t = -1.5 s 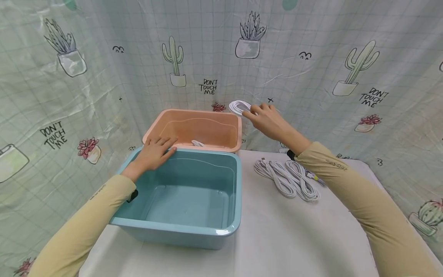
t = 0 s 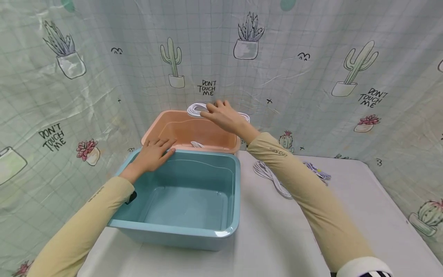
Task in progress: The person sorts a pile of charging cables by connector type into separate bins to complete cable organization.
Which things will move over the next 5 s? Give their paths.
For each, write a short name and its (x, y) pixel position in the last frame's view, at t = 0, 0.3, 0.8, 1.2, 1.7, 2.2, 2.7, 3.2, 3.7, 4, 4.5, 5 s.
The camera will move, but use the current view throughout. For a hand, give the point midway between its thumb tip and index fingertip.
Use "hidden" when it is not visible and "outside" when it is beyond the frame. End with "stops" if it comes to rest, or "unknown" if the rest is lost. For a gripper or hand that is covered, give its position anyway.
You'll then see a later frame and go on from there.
coiled white charging cable: (217, 114) (213, 115) (211, 116) (210, 117) (198, 144) stops
right hand: (208, 115) (202, 116) (200, 116) (199, 117) (204, 118) (213, 122) (226, 125) (245, 131) (259, 144) (264, 153) (269, 169) (269, 175)

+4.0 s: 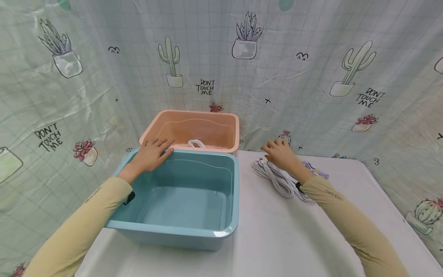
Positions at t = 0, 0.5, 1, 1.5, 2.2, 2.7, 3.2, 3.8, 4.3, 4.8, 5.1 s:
coiled white charging cable: (273, 177) (273, 177) (273, 177) (273, 177) (270, 174) (268, 171) (272, 162) (276, 146) (275, 131) (263, 122) (254, 118)
right hand: (262, 153) (267, 169) (267, 175) (266, 177) (265, 177) (265, 172) (269, 164) (273, 148) (271, 132) (259, 123) (250, 118)

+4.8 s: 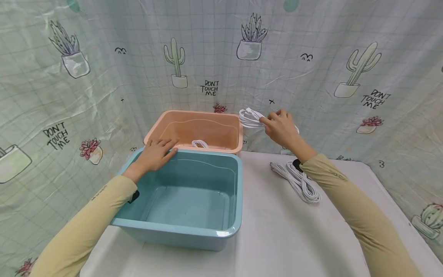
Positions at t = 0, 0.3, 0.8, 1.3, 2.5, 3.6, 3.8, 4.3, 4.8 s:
coiled white charging cable: (267, 123) (259, 119) (237, 114) (219, 114) (212, 140) hidden hidden hidden hidden
right hand: (263, 124) (254, 119) (233, 115) (215, 114) (205, 111) (229, 123) (235, 125) (256, 138) (274, 153)

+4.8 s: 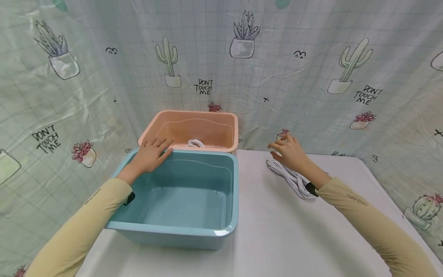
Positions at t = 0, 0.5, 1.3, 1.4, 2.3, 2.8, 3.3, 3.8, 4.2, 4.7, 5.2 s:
coiled white charging cable: (288, 177) (288, 177) (288, 177) (288, 177) (286, 176) (285, 174) (281, 164) (278, 154) (276, 141) (266, 128) (249, 120)
right hand: (269, 151) (283, 163) (286, 173) (286, 174) (282, 176) (281, 175) (276, 166) (274, 156) (272, 143) (260, 130) (242, 121)

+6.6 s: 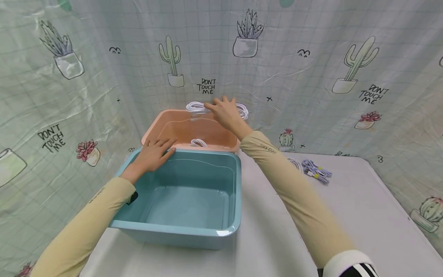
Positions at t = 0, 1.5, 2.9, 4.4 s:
coiled white charging cable: (217, 109) (214, 143) stops
right hand: (207, 109) (220, 114) (275, 146) (296, 173)

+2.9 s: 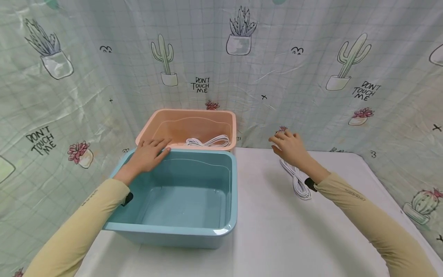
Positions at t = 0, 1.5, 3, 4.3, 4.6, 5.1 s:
coiled white charging cable: (296, 178) (296, 178) (288, 171) (280, 149) (274, 139) (256, 127)
right hand: (270, 144) (291, 171) (286, 171) (278, 148) (270, 138) (253, 127)

